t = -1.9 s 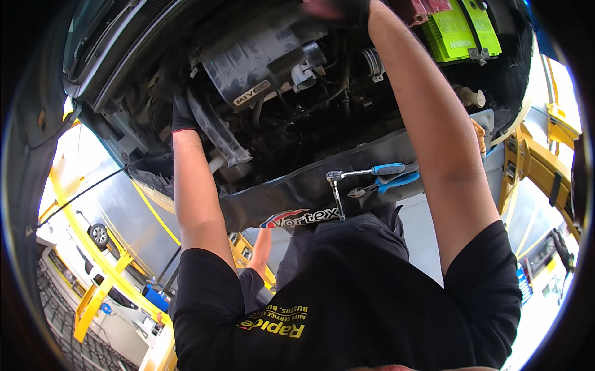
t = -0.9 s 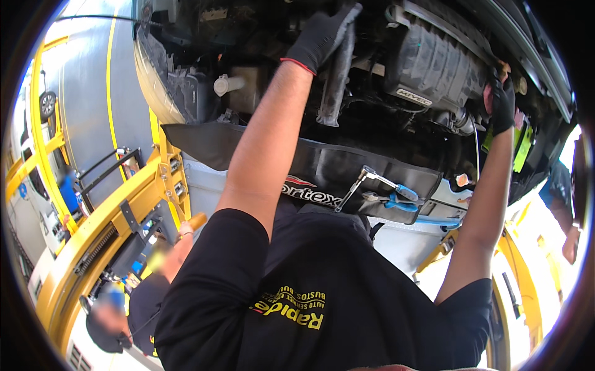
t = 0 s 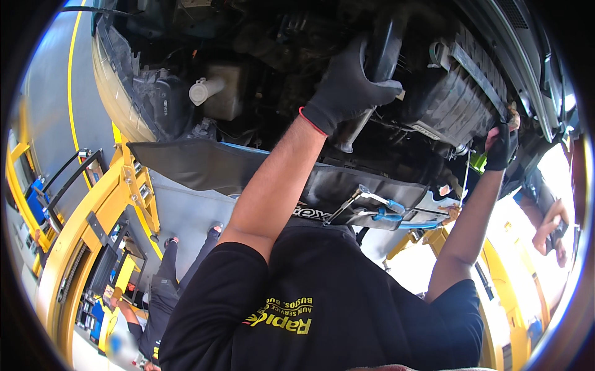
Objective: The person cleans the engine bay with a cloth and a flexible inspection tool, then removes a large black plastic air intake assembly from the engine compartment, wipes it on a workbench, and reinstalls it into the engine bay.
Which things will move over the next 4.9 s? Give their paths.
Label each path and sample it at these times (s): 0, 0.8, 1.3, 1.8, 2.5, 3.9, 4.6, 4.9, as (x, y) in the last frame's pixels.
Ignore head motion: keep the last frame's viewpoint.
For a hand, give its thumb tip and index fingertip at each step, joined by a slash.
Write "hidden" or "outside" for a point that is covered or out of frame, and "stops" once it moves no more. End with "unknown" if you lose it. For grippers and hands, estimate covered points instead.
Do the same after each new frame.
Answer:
dirty pink cloth: (497, 132) (494, 131) (488, 121) (425, 158) (428, 143) (426, 140) (486, 109) (487, 100)
left hand: (401, 91)/(379, 37) (384, 82)/(364, 49) (475, 88)/(488, 48) (476, 86)/(487, 63) (465, 124)/(503, 109) (465, 117)/(496, 106) (429, 29)/outside (417, 52)/(389, 14)
right hand: (505, 119)/(506, 109) (496, 116)/(494, 113) (494, 110)/(498, 103) (444, 153)/(445, 154) (446, 133)/(449, 133) (444, 132)/(448, 143) (502, 91)/(502, 95) (493, 82)/(494, 88)

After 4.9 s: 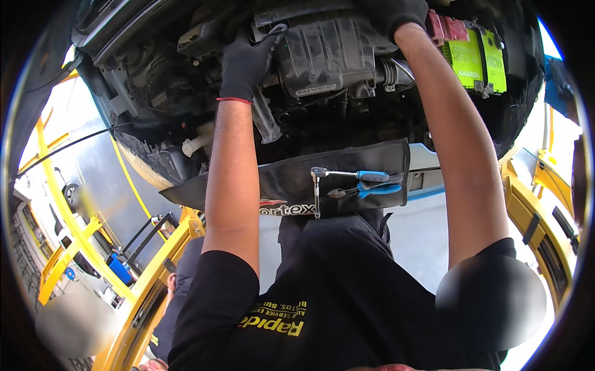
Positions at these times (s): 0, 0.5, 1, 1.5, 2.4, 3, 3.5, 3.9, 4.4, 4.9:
dirty pink cloth: (381, 5) outside outside outside (216, 136) (168, 12) (250, 123) (300, 186) (302, 195) (302, 195)
small round metal socket: hidden hidden hidden hidden hidden hidden (108, 46) (163, 149) (227, 132) hidden
left hand: (277, 34)/(248, 27) (290, 27)/(244, 18) (333, 15)/(295, 6) (261, 74)/(228, 68) (260, 151)/(231, 119) outside (105, 59)/(99, 46) (163, 163)/(155, 140) (222, 138)/(222, 126) (217, 76)/(212, 68)
right hand: outside outside outside outside (207, 118)/(190, 136) (149, 7)/outside (254, 136)/(239, 101) (306, 210)/(286, 195) (260, 139)/(240, 121) (195, 42)/(189, 31)

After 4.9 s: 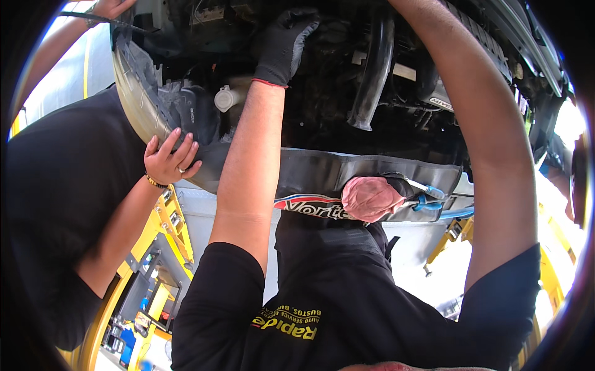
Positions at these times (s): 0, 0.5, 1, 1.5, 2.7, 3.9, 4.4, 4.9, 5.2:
left hand: (315, 25)/(313, 13) (327, 20)/(322, 8) (336, 22)/(332, 11) (324, 17)/(330, 7) (324, 12)/outside (326, 14)/(332, 4) (335, 14)/(331, 7) (341, 14)/(337, 1) (332, 17)/(332, 6)

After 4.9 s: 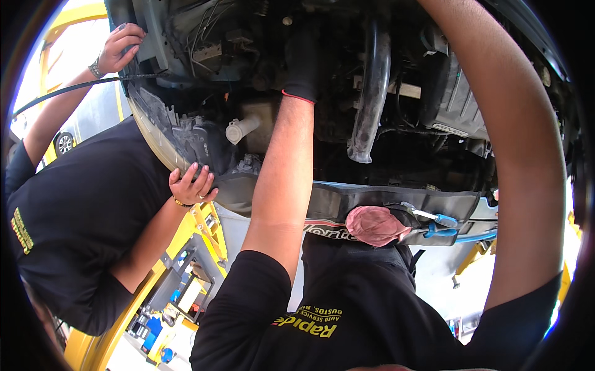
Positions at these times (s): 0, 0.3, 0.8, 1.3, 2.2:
left hand: (337, 32)/(331, 18) (328, 37)/(327, 25) (326, 34)/(323, 19) (330, 37)/(322, 17) (344, 50)/(330, 34)

